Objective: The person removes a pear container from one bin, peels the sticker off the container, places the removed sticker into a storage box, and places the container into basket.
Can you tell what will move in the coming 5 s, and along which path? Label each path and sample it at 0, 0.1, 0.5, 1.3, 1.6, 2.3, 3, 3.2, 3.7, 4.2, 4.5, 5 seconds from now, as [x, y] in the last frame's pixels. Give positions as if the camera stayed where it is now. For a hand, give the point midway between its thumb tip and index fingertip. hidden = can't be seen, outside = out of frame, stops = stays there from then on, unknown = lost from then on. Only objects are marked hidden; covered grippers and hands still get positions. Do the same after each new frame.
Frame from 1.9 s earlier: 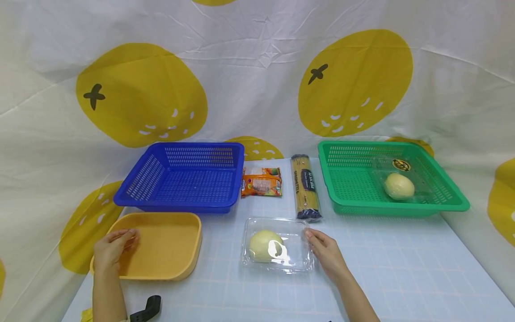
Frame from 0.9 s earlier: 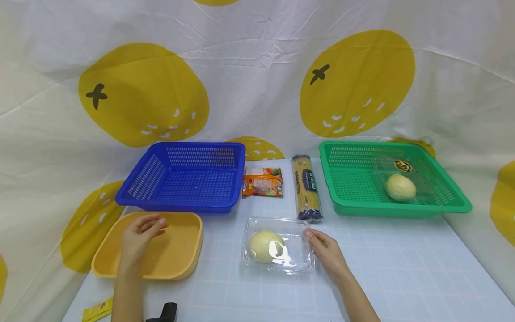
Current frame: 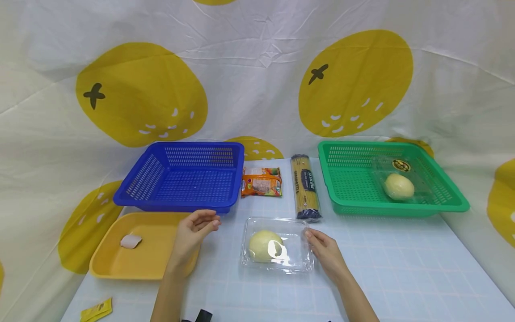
clear plastic pear container without sticker: [277, 245] [277, 245] [277, 245] [277, 245] [277, 245] [278, 245] [277, 247] [276, 248] [273, 243] [267, 224] [262, 212] [259, 196]
left hand: [214, 221] [221, 222] [234, 225] [247, 233] [248, 235] [247, 236] [248, 239] [246, 240] [241, 237] [231, 224] [226, 212] [222, 202]
right hand: [306, 233] [307, 233] [307, 233] [307, 233] [306, 233] [307, 235] [308, 248] [308, 249] [306, 243] [300, 224] [296, 210] [293, 193]

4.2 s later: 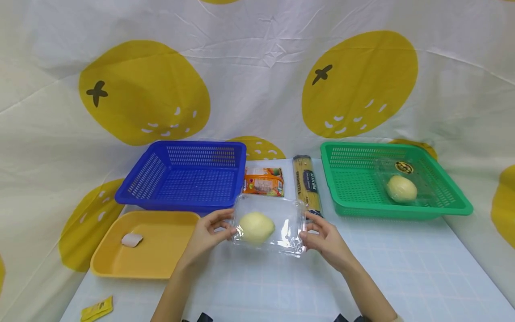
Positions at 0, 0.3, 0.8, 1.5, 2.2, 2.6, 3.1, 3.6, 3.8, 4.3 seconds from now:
clear plastic pear container without sticker: [269, 224] [264, 212] [261, 196] [248, 179] [228, 166] [213, 164] [202, 163] [196, 168] stops
left hand: [233, 224] [228, 212] [223, 201] [211, 182] [192, 168] [179, 165] [167, 165] [162, 168] stops
right hand: [302, 225] [298, 211] [295, 194] [280, 178] [256, 164] [239, 163] [225, 164] [221, 163] [222, 159] [225, 156]

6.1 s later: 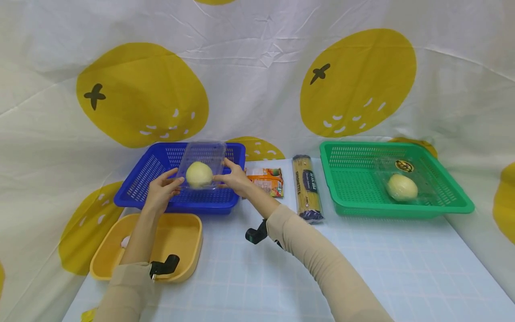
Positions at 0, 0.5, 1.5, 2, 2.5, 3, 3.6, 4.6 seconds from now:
clear plastic pear container without sticker: [202, 165] [198, 167] [198, 176] [197, 178] [197, 178] [195, 178] [189, 177] [184, 180]
left hand: [177, 174] [176, 175] [171, 182] [172, 181] [169, 176] [178, 169] [177, 168] [195, 164]
right hand: [215, 168] [211, 171] [208, 181] [208, 181] [208, 180] [207, 179] [198, 180] [217, 163]

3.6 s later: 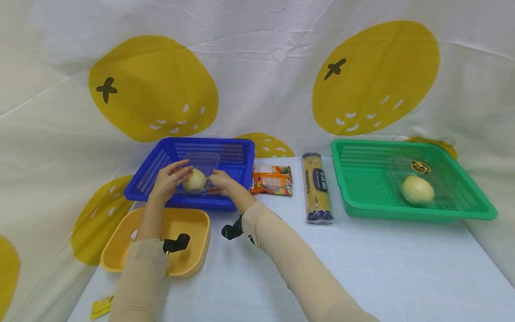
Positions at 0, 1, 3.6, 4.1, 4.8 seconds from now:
clear plastic pear container without sticker: [197, 174] [193, 176] [177, 176] stops
clear plastic pear container with round sticker: [420, 182] [420, 182] [419, 182] [405, 181] [386, 180]
left hand: [186, 164] [204, 161] [266, 157] [292, 161] [324, 162]
right hand: [206, 176] [226, 160] [453, 176] unknown

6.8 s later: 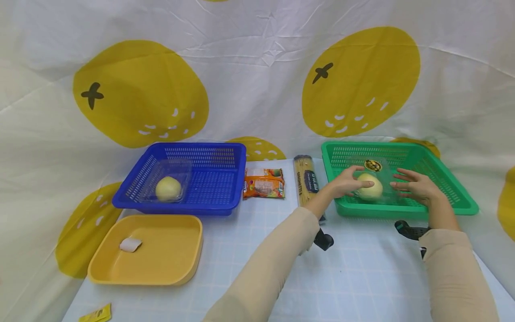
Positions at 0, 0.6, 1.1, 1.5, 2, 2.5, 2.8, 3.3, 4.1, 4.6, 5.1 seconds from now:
clear plastic pear container with round sticker: [371, 180] [372, 179] [372, 177] [374, 170] [378, 165] [367, 165] [356, 166] [338, 179] [312, 193] [297, 209] [284, 220]
left hand: [372, 176] [371, 180] [363, 175] [364, 171] [364, 168] [347, 168] [335, 173] [314, 187] [288, 206] [273, 221] [262, 232]
right hand: [396, 176] [395, 177] [398, 174] [405, 167] [412, 165] [400, 165] [388, 168] [367, 179] [339, 199] [323, 217] [309, 228]

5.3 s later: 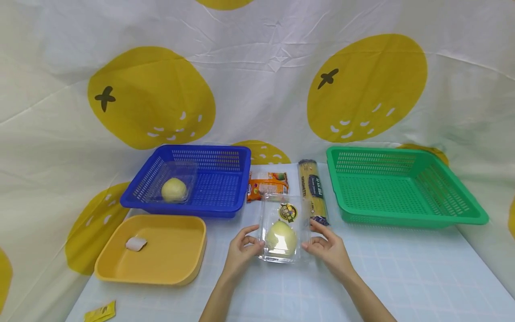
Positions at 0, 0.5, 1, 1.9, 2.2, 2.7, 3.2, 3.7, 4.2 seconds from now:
clear plastic pear container with round sticker: [283, 228] [281, 234] [280, 237] stops
left hand: [261, 238] [258, 243] [258, 244] [271, 213] [280, 210] [282, 215] [283, 218] [283, 221] [280, 220]

